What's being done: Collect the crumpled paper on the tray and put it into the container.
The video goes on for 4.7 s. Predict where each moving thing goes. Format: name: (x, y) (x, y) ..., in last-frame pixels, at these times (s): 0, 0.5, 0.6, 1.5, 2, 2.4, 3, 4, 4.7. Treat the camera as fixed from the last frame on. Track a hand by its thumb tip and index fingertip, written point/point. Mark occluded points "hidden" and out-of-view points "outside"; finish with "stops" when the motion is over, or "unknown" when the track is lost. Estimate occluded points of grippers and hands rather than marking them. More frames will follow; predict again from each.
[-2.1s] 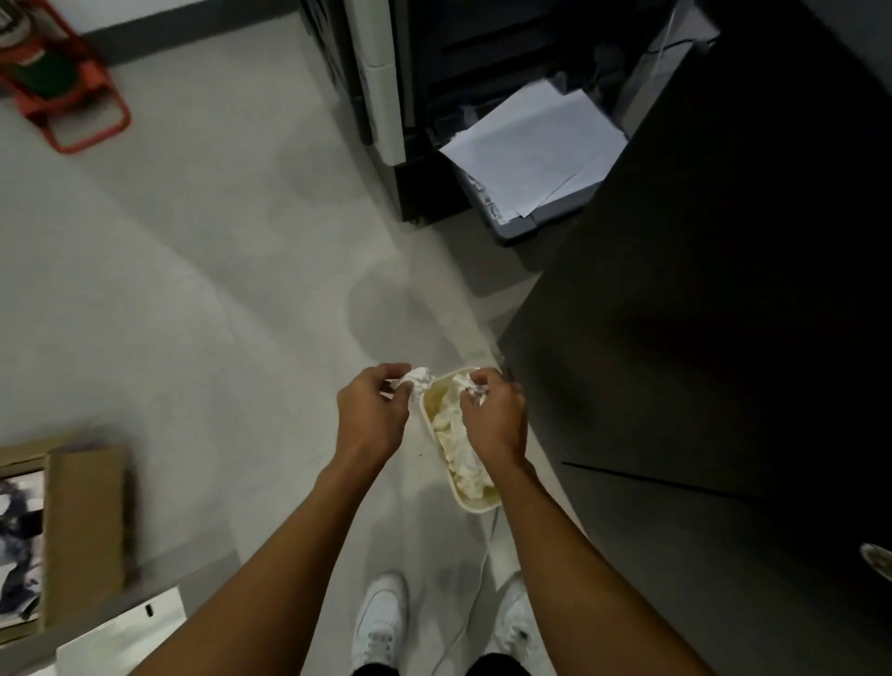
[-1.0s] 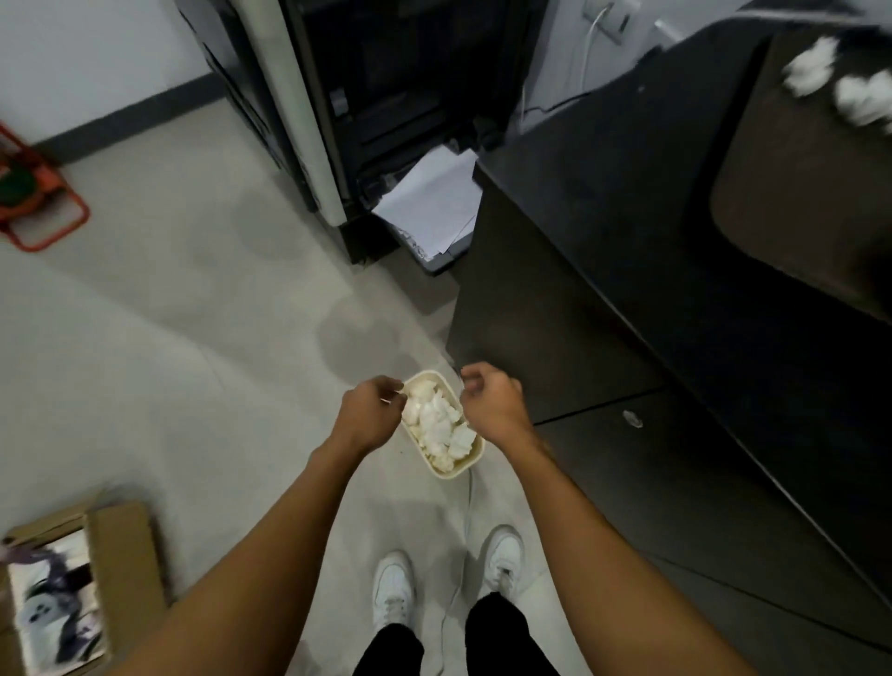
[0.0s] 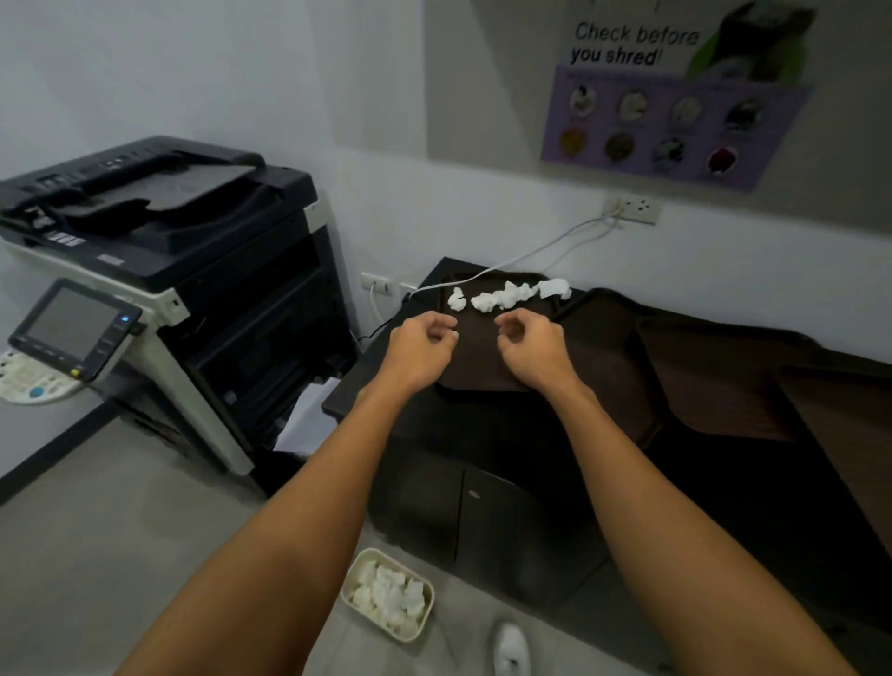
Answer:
crumpled white paper: (553, 289) (553, 289) (553, 289) (553, 287) (575, 282) (575, 280) (528, 312) (361, 482) (365, 547)
crumpled white paper: (527, 291) (527, 291) (527, 291) (527, 291) (533, 293) (539, 278) (468, 319) (319, 500) (328, 567)
left hand: (453, 334)/(455, 326) (520, 289)/(521, 283) (523, 285)/(524, 280) (518, 287)/(522, 280) (534, 293)/(537, 282) (548, 274)/(549, 268) (477, 317)/(478, 310) (323, 495)/(319, 491) (332, 562)/(332, 561)
right hand: (503, 338)/(497, 326) (573, 297)/(569, 285) (577, 292)/(574, 281) (563, 282)/(559, 282) (586, 277)/(586, 274) (585, 278)/(585, 274) (536, 314)/(540, 296) (368, 483)/(366, 471) (370, 546)/(370, 540)

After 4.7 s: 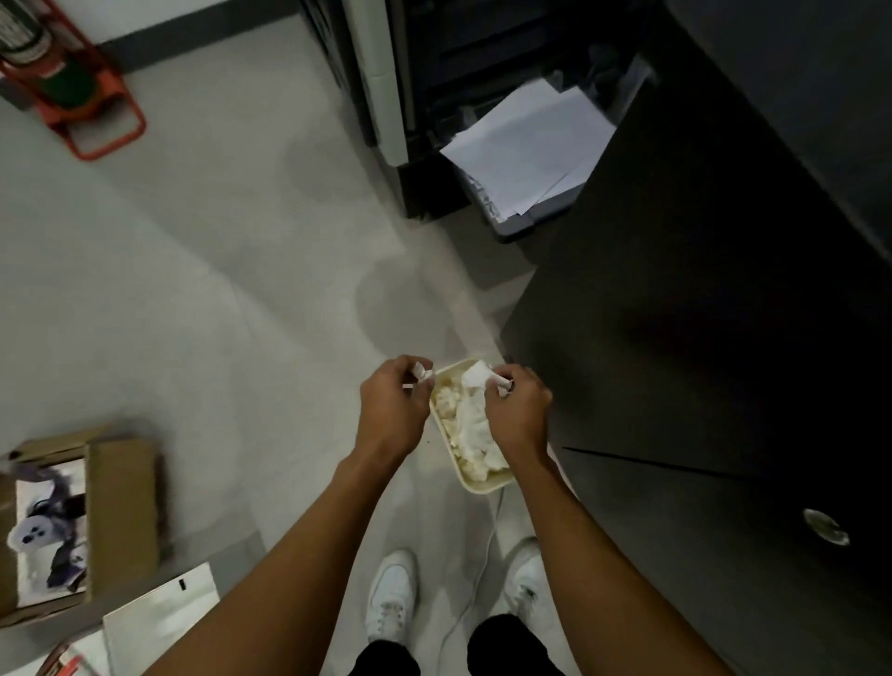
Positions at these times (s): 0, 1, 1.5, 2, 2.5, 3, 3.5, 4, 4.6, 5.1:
crumpled white paper: outside outside outside outside outside outside outside outside outside (706, 231)
left hand: (430, 375)/(431, 375) (451, 418)/(446, 400) (712, 236)/(719, 190) unknown
right hand: (491, 385)/(494, 375) (530, 416)/(531, 387) (850, 319)/(875, 227) unknown

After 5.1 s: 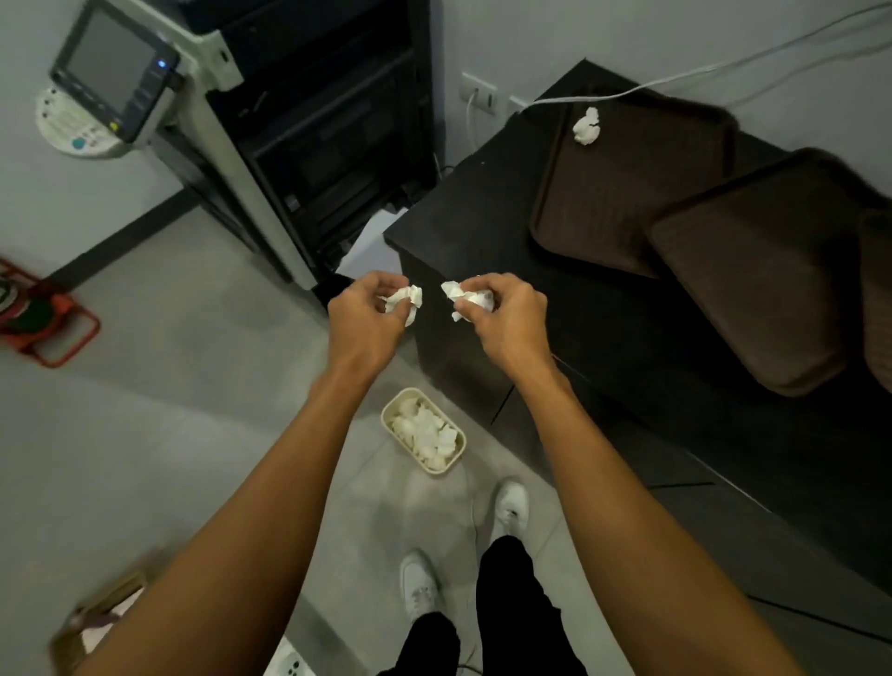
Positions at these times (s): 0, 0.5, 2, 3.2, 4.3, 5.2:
crumpled white paper: (467, 297) (426, 372) hidden hidden hidden hidden
crumpled white paper: (406, 300) (374, 387) hidden hidden hidden hidden
crumpled white paper: (587, 127) (587, 127) (587, 127) (587, 127) (580, 130) (528, 216)
left hand: (411, 298)/(408, 285) (373, 381)/(373, 377) (398, 428)/(395, 422) (488, 201)/(493, 186) (553, 163)/(551, 150) (476, 259)/(481, 241)
right hand: (459, 303)/(464, 287) (421, 380)/(423, 366) (435, 405)/(429, 395) (543, 198)/(538, 182) (586, 141)/(579, 132) (524, 228)/(520, 216)

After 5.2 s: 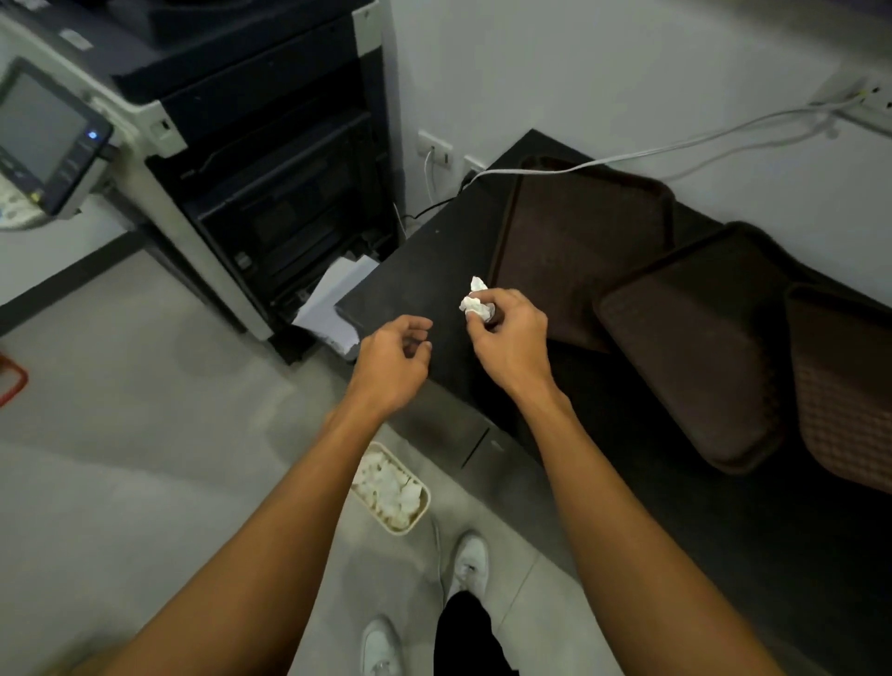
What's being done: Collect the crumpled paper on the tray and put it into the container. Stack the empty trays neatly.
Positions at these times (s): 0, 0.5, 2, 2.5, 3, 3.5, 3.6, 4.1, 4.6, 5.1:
crumpled white paper: (477, 302) (373, 463) hidden hidden hidden hidden hidden hidden hidden hidden
brown plastic tray: (704, 342) (704, 342) (704, 342) (704, 342) (704, 342) (704, 342) (704, 342) (704, 342) (700, 331) (675, 337)
left hand: (426, 344)/(431, 325) (338, 494)/(336, 473) (369, 516)/(345, 489) (357, 479)/(342, 453) (411, 408)/(403, 373) (618, 373)/(617, 337) (649, 359)/(649, 329) (692, 346)/(682, 317) (657, 321)/(646, 272) (632, 311)/(604, 257)
right hand: (473, 315)/(469, 303) (378, 473)/(377, 459) (388, 494)/(382, 477) (379, 481)/(375, 458) (455, 423)/(456, 387) (697, 420)/(709, 378) (736, 419)/(746, 381) (754, 421)/(776, 403) (722, 424)/(782, 422) (679, 409)/(775, 437)

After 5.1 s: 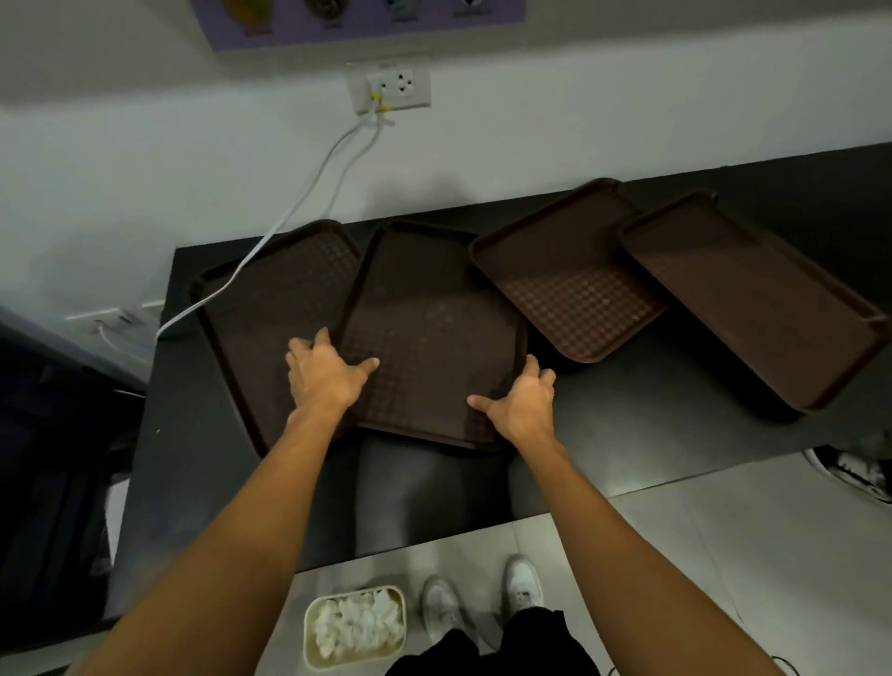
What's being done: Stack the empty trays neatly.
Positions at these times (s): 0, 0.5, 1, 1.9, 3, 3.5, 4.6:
brown plastic tray: (276, 328) (276, 328) (276, 328) (276, 328) (375, 361) hidden hidden
brown plastic tray: (429, 334) (406, 356) (367, 372) (325, 354) (370, 355) stops
left hand: (377, 359)/(322, 331) (356, 400)/(290, 372) (331, 433)/(253, 418) (240, 435)/(221, 420) (309, 431)/(280, 419) (429, 347)/(418, 331) (698, 287)/(652, 285)
right hand: (468, 399)/(534, 357) (445, 414)/(508, 369) (426, 407)/(468, 342) (414, 324)/(415, 310) (464, 331)/(468, 317) (536, 318)/(538, 308) (729, 254)/(762, 219)

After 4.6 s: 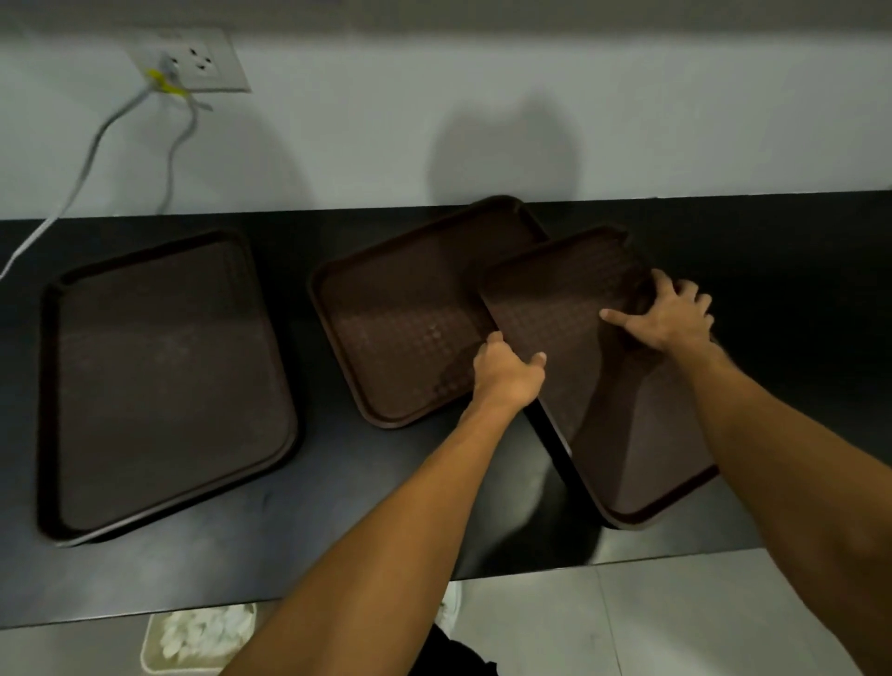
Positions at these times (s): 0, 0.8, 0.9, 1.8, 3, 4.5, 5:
brown plastic tray: (418, 309) (418, 309) (418, 309) (418, 309) (418, 309) (441, 362) (408, 336)
brown plastic tray: (613, 374) (462, 390) (409, 393) (112, 427) (141, 373) stops
left hand: (544, 351)/(507, 337) (368, 361)/(341, 315) (314, 365)/(290, 315) (30, 411)/(21, 379) (232, 303)/(234, 285) (364, 343)/(345, 323) (309, 329)/(282, 307)
right hand: (603, 312)/(657, 274) (491, 319)/(571, 272) (449, 324)/(530, 269) (206, 382)/(261, 303) (312, 324)/(352, 287) (484, 387)/(555, 354) (455, 344)/(529, 296)

